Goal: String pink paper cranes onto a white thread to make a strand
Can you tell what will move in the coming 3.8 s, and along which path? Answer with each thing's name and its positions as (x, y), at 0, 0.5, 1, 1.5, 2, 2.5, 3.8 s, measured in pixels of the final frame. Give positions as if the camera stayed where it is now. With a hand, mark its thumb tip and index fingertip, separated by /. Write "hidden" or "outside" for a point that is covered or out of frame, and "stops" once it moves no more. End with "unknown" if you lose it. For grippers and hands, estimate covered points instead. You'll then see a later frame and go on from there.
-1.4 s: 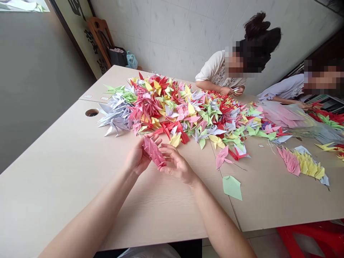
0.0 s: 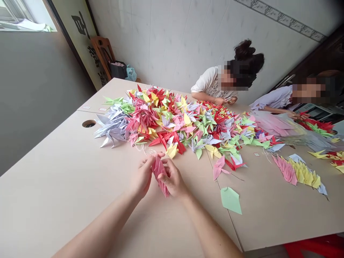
tightly stacked pink paper crane strand: (160, 174) (169, 177) (173, 186) (192, 171) (181, 165) (174, 169) (174, 174)
left hand: (157, 153)/(162, 154) (131, 139)/(135, 136) (117, 136)/(121, 132) (85, 138)/(84, 132) (181, 176)/(179, 166) (178, 169)/(175, 175) (179, 172)/(176, 178)
right hand: (157, 173)/(158, 164) (162, 166)/(162, 169) (162, 176)/(166, 178) (185, 157)/(182, 161) (188, 153)/(182, 155) (180, 152)/(172, 151) (182, 150)/(177, 155)

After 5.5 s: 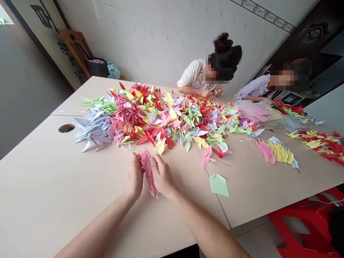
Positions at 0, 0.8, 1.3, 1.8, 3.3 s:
tightly stacked pink paper crane strand: (149, 173) (153, 171) (161, 162) (161, 164) (162, 176)
right hand: (152, 159)/(151, 168) (155, 157)/(155, 166) (165, 152)/(164, 158) (163, 152)/(164, 160) (158, 164)/(164, 173)

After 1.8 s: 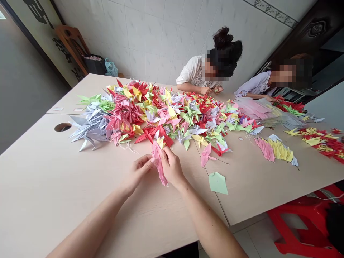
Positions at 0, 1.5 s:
tightly stacked pink paper crane strand: (159, 163) (160, 175)
left hand: (157, 159)/(160, 161) (127, 143)/(126, 143)
right hand: (161, 151)/(162, 159) (156, 163)/(162, 172)

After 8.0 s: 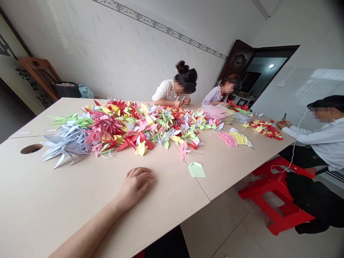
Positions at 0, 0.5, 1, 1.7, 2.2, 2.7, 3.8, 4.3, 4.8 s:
loosely spaced pink paper crane strand: hidden hidden (95, 139) (90, 132) (109, 104) (93, 153) (120, 173) (118, 182) (117, 183)
left hand: (151, 180)/(154, 179) (151, 181)/(154, 180) (103, 158)/(105, 162) (78, 151)/(82, 154) (82, 151)/(86, 154) (88, 153)/(118, 145) (126, 170)/(125, 176) (130, 162)/(131, 164) (133, 163)/(132, 167)

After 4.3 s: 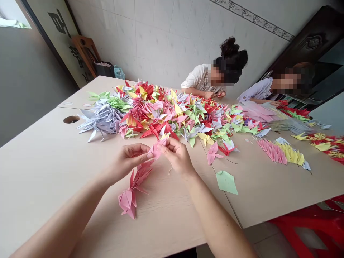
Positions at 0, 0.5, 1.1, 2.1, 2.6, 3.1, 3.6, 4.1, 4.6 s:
loosely spaced pink paper crane strand: (140, 177) (139, 178) (139, 177) (137, 176) (134, 178) (134, 182) (133, 183) (134, 181) (135, 180)
left hand: (154, 155)/(155, 157) (158, 157)/(155, 160) (152, 152)/(154, 152) (150, 152)/(154, 152) (151, 152)/(152, 153) (153, 154)/(155, 154) (155, 156)/(153, 155) (152, 148)/(147, 154) (151, 149)/(149, 154)
right hand: (159, 146)/(163, 151) (161, 144)/(168, 154) (162, 143)/(162, 149) (157, 152)/(156, 153) (154, 154)/(152, 150) (155, 149)/(157, 152) (154, 150)/(157, 155) (155, 150)/(154, 153) (153, 152)/(150, 153)

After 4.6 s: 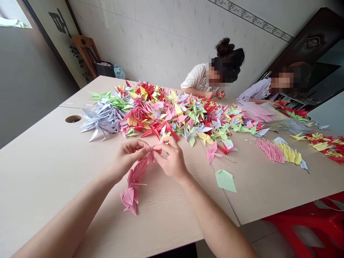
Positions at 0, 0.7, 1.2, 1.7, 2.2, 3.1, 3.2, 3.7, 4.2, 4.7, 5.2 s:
left hand: (152, 148)/(151, 153) (158, 152)/(156, 150) (158, 156)/(156, 148) (157, 155)/(157, 156) (154, 153)/(153, 156) (155, 159)/(152, 166) (155, 162)/(151, 170) (155, 162)/(148, 171) (156, 158)/(151, 167) (159, 157)/(156, 161) (159, 157)/(155, 161)
right hand: (153, 150)/(151, 151) (155, 147)/(156, 152) (158, 149)/(159, 148) (159, 147)/(161, 150) (165, 141)/(165, 142) (156, 154)/(152, 146) (156, 161)/(149, 150) (156, 156)/(152, 153) (164, 141)/(157, 146) (157, 146)/(155, 154) (175, 133)/(162, 144)

